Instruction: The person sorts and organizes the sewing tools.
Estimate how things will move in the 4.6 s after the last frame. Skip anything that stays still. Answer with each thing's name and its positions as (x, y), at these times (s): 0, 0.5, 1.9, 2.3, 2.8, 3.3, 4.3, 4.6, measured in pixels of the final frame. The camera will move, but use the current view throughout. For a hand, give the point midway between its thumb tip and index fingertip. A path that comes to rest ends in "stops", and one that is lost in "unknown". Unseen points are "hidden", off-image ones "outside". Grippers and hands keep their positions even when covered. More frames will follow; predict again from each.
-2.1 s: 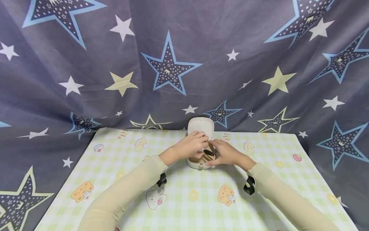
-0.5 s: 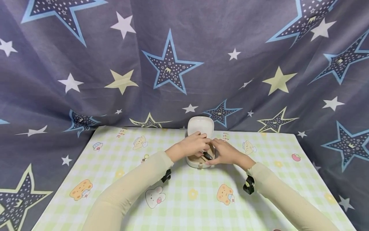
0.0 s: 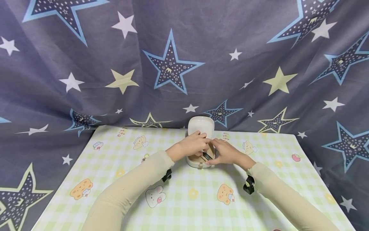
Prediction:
small pink seam ripper: hidden hidden hidden (152, 159) (152, 159) (153, 159) (167, 155) (172, 153)
left hand: (199, 153) (197, 152) (151, 154) (145, 160) (145, 160) (145, 160) (161, 155) (166, 153)

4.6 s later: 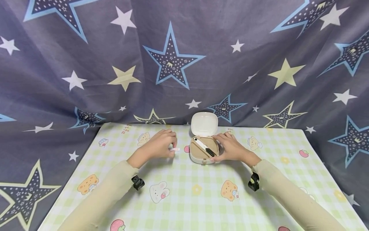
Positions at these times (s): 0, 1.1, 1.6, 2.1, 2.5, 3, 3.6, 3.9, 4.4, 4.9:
small pink seam ripper: (175, 150) (205, 139) (213, 141) (214, 142) (213, 143) (213, 144) stops
left hand: (169, 149) (197, 137) (206, 140) (206, 142) (206, 143) (207, 144) (207, 144) (207, 144) (204, 139) (177, 134)

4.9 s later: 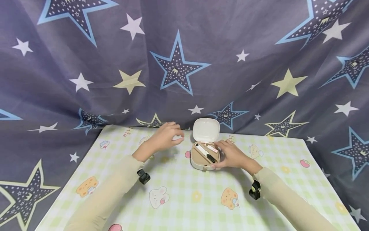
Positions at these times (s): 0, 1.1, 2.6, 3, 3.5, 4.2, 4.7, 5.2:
gold ring thimble: hidden (151, 156) (152, 156) (152, 156) (154, 154) (170, 147) (182, 146) (196, 148)
left hand: (179, 138) (148, 155) (147, 157) (148, 157) (150, 155) (166, 147) (177, 146) (191, 148)

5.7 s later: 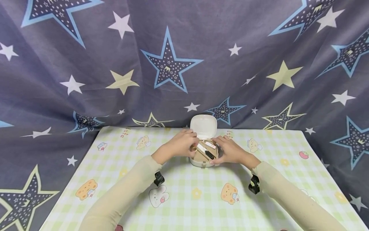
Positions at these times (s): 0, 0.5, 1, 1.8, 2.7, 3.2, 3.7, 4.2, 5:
left hand: (188, 149) (188, 149) (188, 149) (188, 149) (177, 144) (170, 153) (169, 155) (169, 154) (166, 157)

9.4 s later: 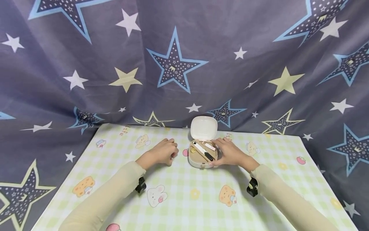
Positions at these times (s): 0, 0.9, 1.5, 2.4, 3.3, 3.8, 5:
small white needle threader: hidden (176, 154) (188, 151) (198, 154) hidden hidden hidden
left hand: (166, 158) (171, 153) (183, 151) (191, 153) (193, 156) stops

